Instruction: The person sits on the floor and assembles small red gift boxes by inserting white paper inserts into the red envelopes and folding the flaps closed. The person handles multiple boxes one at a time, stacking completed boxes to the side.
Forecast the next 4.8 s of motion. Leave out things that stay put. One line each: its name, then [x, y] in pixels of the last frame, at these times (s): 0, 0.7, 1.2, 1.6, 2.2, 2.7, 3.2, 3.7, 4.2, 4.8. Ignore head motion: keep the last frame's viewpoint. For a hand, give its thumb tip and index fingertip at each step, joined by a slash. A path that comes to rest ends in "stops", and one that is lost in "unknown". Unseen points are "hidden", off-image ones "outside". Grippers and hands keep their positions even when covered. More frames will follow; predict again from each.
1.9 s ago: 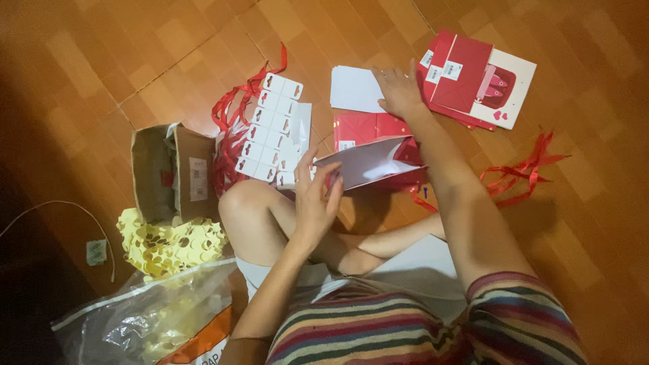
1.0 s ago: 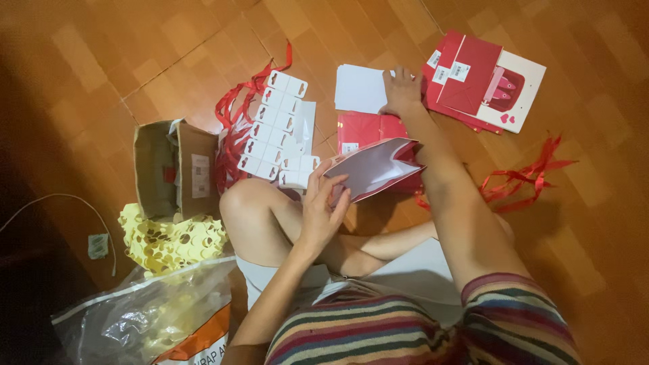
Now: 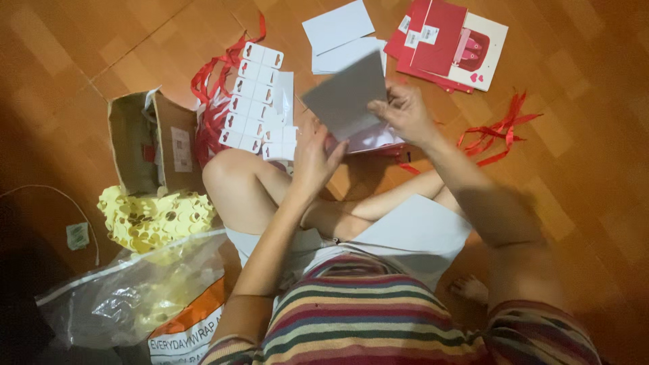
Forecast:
cream and red gift bag with backpack picture: [367, 140] [373, 131] [380, 147] [379, 148] [377, 125] [357, 126] [343, 104] [354, 88] [364, 112] [457, 46]
white paper insert: [347, 96] hidden hidden hidden [371, 133] hidden hidden hidden hidden hidden
left hand: [344, 145]/[334, 128] [328, 165]/[331, 129] [330, 164]/[331, 124] [327, 155]/[328, 115] [343, 174]/[321, 98] [332, 140]/[328, 113] [324, 127]/[315, 113] [323, 116]/[318, 104] [354, 159]/[359, 146] [339, 156]/[348, 132]
right hand: [372, 104]/[369, 95] [357, 121]/[351, 110] [349, 114]/[349, 101] [338, 145]/[336, 133] [420, 168]/[441, 119] [387, 140]/[384, 114] [369, 132]/[376, 116] [380, 122]/[398, 99] [378, 147]/[375, 140] [462, 76]/[455, 70]

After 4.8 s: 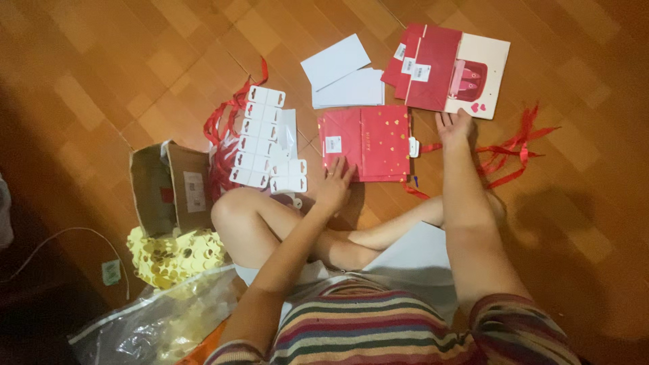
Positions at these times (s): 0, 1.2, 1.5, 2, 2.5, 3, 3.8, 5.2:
red gift bag with gold hearts: [365, 143] [365, 143] [365, 143] [365, 143] [364, 140] [356, 141] [346, 145] [368, 141]
white paper insert: [336, 62] [331, 58] [348, 48] [451, 140] [440, 157] stops
left hand: [345, 188]/[353, 165] [348, 184]/[350, 160] [353, 182]/[353, 159] [388, 179]/[387, 153] [376, 176]/[381, 157] [391, 162]/[377, 136] [374, 153]/[372, 149] [331, 167]/[342, 134]
right hand: [462, 102]/[456, 96] [333, 90]/[325, 50] [358, 56]/[353, 53] [471, 135]/[467, 139] [405, 152]/[412, 131] [391, 154]/[389, 144] [385, 164]/[386, 155] [435, 142]/[457, 143]

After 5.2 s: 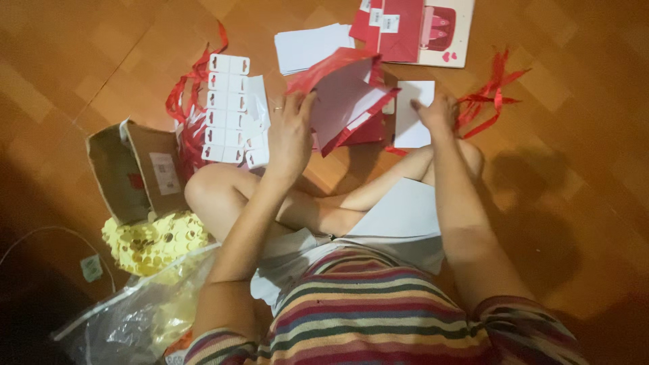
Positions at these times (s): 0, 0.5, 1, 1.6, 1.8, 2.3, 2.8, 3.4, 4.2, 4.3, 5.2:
red gift bag with gold hearts: [343, 101] [338, 108] [339, 109] [352, 94] [354, 100] [353, 111] [358, 117] [341, 110] [344, 90] [341, 90] [336, 80]
white paper insert: [414, 114] [413, 112] [332, 107] hidden hidden hidden hidden hidden hidden hidden hidden
left hand: [304, 131]/[312, 94] [303, 123]/[309, 93] [299, 121]/[311, 87] [307, 136]/[311, 98] [304, 147]/[308, 108] [301, 146]/[304, 109] [301, 147]/[305, 109] [317, 148]/[298, 93] [317, 117]/[312, 88] [318, 116]/[314, 90] [317, 110]/[311, 104]
right hand: [412, 100]/[434, 100] [417, 118]/[430, 109] [376, 102]/[354, 90] [317, 96]/[316, 92] [299, 87]/[294, 73] [340, 93]/[343, 93] [330, 120]/[327, 111] [396, 109]/[401, 56] [367, 103]/[374, 85] [361, 102]/[367, 92] [358, 102]/[363, 85]

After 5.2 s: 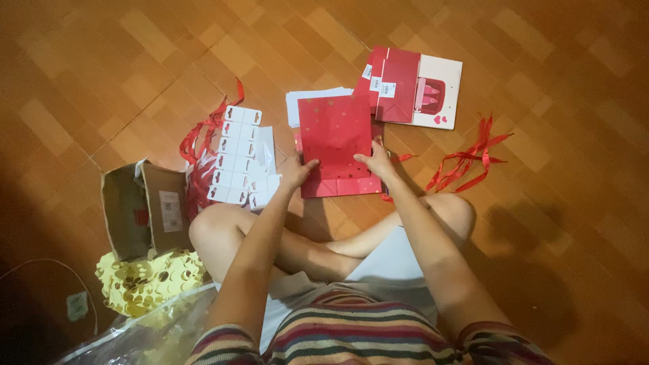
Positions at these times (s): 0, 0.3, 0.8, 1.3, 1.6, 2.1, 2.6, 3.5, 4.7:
red gift bag with gold hearts: [336, 137] [342, 140] [352, 121] [372, 171] [366, 193] [364, 198] [342, 175] [436, 89] [415, 96]
red gift bag with gold hearts: [342, 186] [342, 186] [342, 186] [342, 186] [342, 186] [342, 186] [342, 186] [342, 186] [333, 156]
left hand: [318, 162]/[312, 156] [317, 165]/[313, 158] [284, 153]/[312, 140] [320, 154]/[307, 119] [330, 163]/[332, 151] [353, 160]/[338, 151] [350, 178]/[352, 157] [356, 201]/[347, 172] [358, 194]/[349, 169]
right hand: [355, 157]/[359, 143] [357, 160]/[360, 154] [376, 148]/[377, 136] [401, 160]/[394, 152] [388, 174]/[389, 168] [377, 175]/[383, 170] [356, 145]/[376, 109] [432, 104]/[430, 102] [362, 178]/[372, 165]

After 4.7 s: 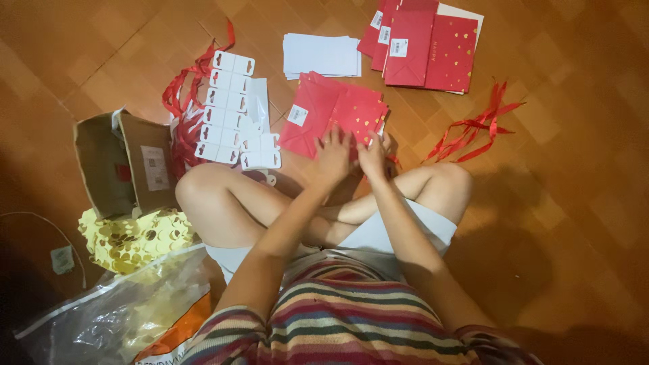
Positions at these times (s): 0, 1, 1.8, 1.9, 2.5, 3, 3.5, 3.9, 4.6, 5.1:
red gift bag with gold hearts: [334, 118] [323, 121] [326, 126] [326, 120] [344, 128] [301, 123] [254, 17] outside outside [255, 151]
white paper insert: [321, 55] [321, 55] [321, 55] [321, 55] [321, 55] [321, 55] [321, 55] [308, 51] [308, 33] [414, 97]
left hand: [354, 158]/[346, 131] [340, 138]/[345, 114] [349, 159]/[357, 129] [349, 154]/[358, 123] [348, 155]/[362, 128] [308, 126]/[317, 102] [314, 162]/[333, 136] [312, 157]/[330, 129] [307, 157]/[324, 130] [325, 134]/[330, 122]
right hand: [359, 142]/[370, 128] [349, 145]/[345, 132] [338, 137]/[331, 127] [344, 134]/[335, 126] [346, 152]/[345, 139] [323, 161]/[326, 153] [324, 63]/[333, 34] [329, 83]/[326, 39] [327, 70]/[329, 20] [366, 128]/[375, 78]

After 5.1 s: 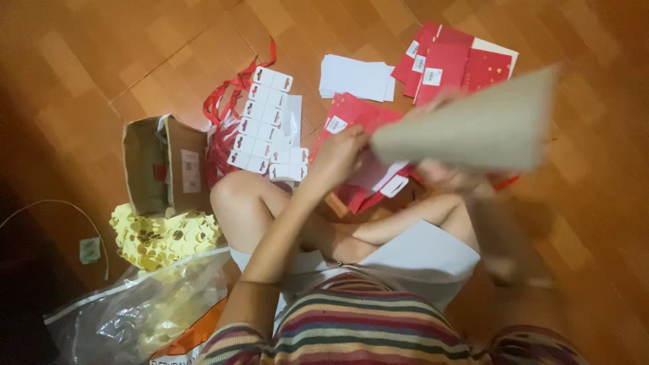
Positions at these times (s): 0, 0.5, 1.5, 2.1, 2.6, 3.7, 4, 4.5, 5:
red gift bag with gold hearts: [367, 170] [369, 160] [399, 138] [402, 144] [401, 154] [386, 153] [400, 143] [383, 148] [374, 132]
white paper insert: [472, 127] [389, 212] hidden hidden hidden [385, 156] [385, 156] hidden hidden
left hand: [363, 153]/[369, 142] [360, 145]/[370, 134] [369, 167]/[358, 142] [360, 172]/[359, 134] [358, 177]/[364, 139] [347, 167]/[355, 133] [372, 186]/[346, 117] [354, 161]/[354, 134] [350, 148]/[337, 140]
right hand: [408, 150]/[423, 104] [407, 202]/[392, 174] [401, 144]/[398, 138] [390, 140]/[387, 125] [354, 160]/[353, 133] [408, 145]/[401, 121] [447, 177]/[462, 119] [396, 158]/[410, 145] [391, 152]/[407, 136]

